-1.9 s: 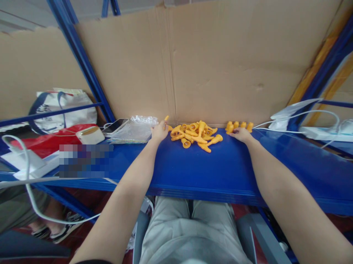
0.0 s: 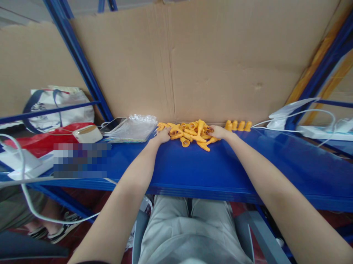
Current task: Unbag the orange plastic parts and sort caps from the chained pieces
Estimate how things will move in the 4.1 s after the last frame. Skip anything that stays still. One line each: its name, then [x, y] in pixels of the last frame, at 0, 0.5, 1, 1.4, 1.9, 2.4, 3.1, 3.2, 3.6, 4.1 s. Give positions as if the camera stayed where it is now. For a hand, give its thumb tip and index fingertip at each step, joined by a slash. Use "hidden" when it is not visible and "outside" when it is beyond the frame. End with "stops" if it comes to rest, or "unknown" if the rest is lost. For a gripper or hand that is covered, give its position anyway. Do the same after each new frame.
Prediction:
orange plastic cap: hidden hidden hidden [211, 124] [212, 109] [204, 114] [200, 125] [201, 125] [198, 126] [196, 127]
orange piece with chain: hidden hidden hidden hidden [197, 116] [190, 120] [189, 125] stops
left hand: [169, 137]/[173, 128] [169, 137]/[173, 127] [169, 135]/[173, 130] [166, 124]/[172, 120] [187, 123]/[187, 116] [187, 124]/[191, 117] [188, 126]/[185, 126] stops
right hand: [208, 134]/[204, 130] [209, 134]/[210, 134] [211, 134]/[210, 127] [214, 129]/[215, 128] [195, 112]/[196, 114] [186, 117]/[188, 116] [199, 128]/[197, 125] [199, 128]/[197, 124] [197, 128]/[193, 125] [195, 129]/[192, 126]

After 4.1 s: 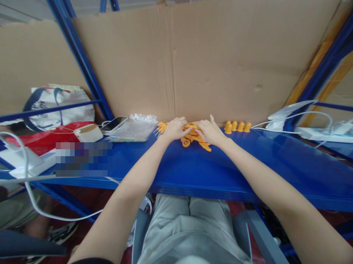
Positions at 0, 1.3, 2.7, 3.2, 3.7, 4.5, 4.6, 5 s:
orange plastic cap: [197, 127] [214, 117] [235, 129] stops
orange piece with chain: [188, 127] [180, 123] [169, 119] [168, 125] [169, 124] hidden hidden hidden
left hand: [190, 127]/[186, 129] [182, 124]/[178, 126] [170, 127]/[170, 122] [168, 136]/[173, 126] [169, 134]/[173, 128] [177, 129]/[182, 127] [177, 126]/[183, 126] [182, 125]/[186, 124]
right hand: [196, 130]/[192, 126] [213, 118]/[211, 115] [236, 132]/[235, 129] unknown

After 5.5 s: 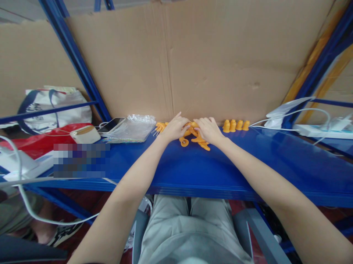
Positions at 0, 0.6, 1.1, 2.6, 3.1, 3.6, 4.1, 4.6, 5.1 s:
orange plastic cap: [195, 125] [196, 125] [197, 125] [240, 127] stops
orange piece with chain: [188, 125] [188, 126] [187, 126] [166, 118] [167, 120] [166, 124] [166, 123] [167, 123] [170, 124]
left hand: [188, 126]/[190, 126] [189, 127]/[189, 128] [189, 127]/[188, 128] [170, 119]/[168, 119] [167, 127]/[169, 121] [168, 135]/[170, 126] [167, 129]/[169, 127] [167, 130]/[170, 126] [171, 132]/[174, 130]
right hand: [195, 127]/[193, 121] [195, 126]/[195, 124] [198, 127]/[195, 122] [239, 131]/[238, 130] [235, 133]/[238, 128] stops

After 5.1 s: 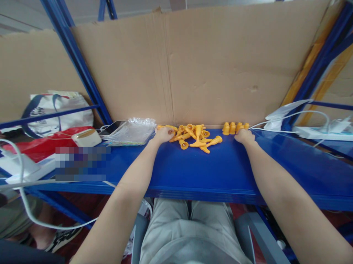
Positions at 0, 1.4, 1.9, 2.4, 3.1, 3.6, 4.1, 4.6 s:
orange plastic cap: [172, 133] [167, 117] [197, 125] [200, 131] [200, 131] [200, 131] [204, 129] [196, 130]
orange piece with chain: hidden [173, 109] [203, 111] [207, 119] [206, 119] [206, 119] [199, 118] [191, 129]
left hand: [171, 135]/[175, 133] [165, 116]/[163, 118] [192, 128]/[192, 129] [162, 135]/[160, 136] [163, 128]/[163, 128] [167, 132]/[165, 133] [177, 121]/[179, 111] [191, 131]/[192, 133]
right hand: [235, 135]/[237, 132] [227, 120]/[225, 122] [197, 117]/[198, 122] [202, 124]/[202, 125] [201, 126]/[201, 127] [201, 126]/[201, 127] [201, 125]/[202, 128] [196, 132]/[194, 131]

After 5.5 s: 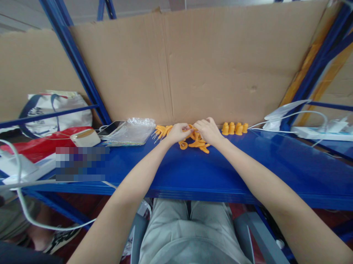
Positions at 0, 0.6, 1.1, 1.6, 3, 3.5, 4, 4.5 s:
orange plastic cap: [195, 128] [195, 128] [245, 120] [247, 131] stops
orange piece with chain: [189, 128] [188, 128] [173, 117] [159, 121] [168, 128] [166, 127] hidden hidden
orange plastic cap: hidden hidden hidden hidden hidden hidden [177, 113] [193, 122]
orange piece with chain: hidden hidden hidden hidden hidden [174, 133] [170, 120] [186, 126]
left hand: [193, 129]/[188, 133] [192, 131]/[188, 134] [177, 114]/[173, 122] [162, 121]/[162, 121] [170, 129]/[173, 130] [179, 134]/[177, 138] [169, 124]/[172, 119] [185, 125]/[188, 125]
right hand: [196, 128]/[193, 130] [196, 131]/[193, 131] [239, 120]/[241, 117] [248, 134]/[250, 131] [241, 130]/[242, 131] [232, 124]/[232, 127] [217, 120]/[217, 124] [195, 127]/[190, 117]

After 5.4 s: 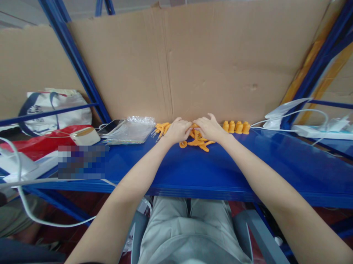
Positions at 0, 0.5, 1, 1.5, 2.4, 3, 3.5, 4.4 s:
orange plastic cap: [195, 125] [196, 125] [196, 124] [200, 122] [226, 129] [226, 130] [225, 130] hidden
orange piece with chain: [190, 127] [190, 127] [189, 127] [186, 127] [164, 118] [165, 125] stops
left hand: [190, 128]/[190, 130] [191, 127]/[190, 129] [191, 127]/[189, 129] [189, 126]/[188, 128] [164, 123]/[167, 121] [170, 133]/[169, 131] [170, 130]/[172, 130] [179, 139]/[184, 134]
right hand: [196, 127]/[192, 124] [197, 125]/[194, 121] [197, 124]/[194, 123] [200, 124]/[198, 122] [225, 134]/[228, 129] [224, 133]/[228, 127] [226, 132]/[227, 124] [205, 126]/[207, 129]

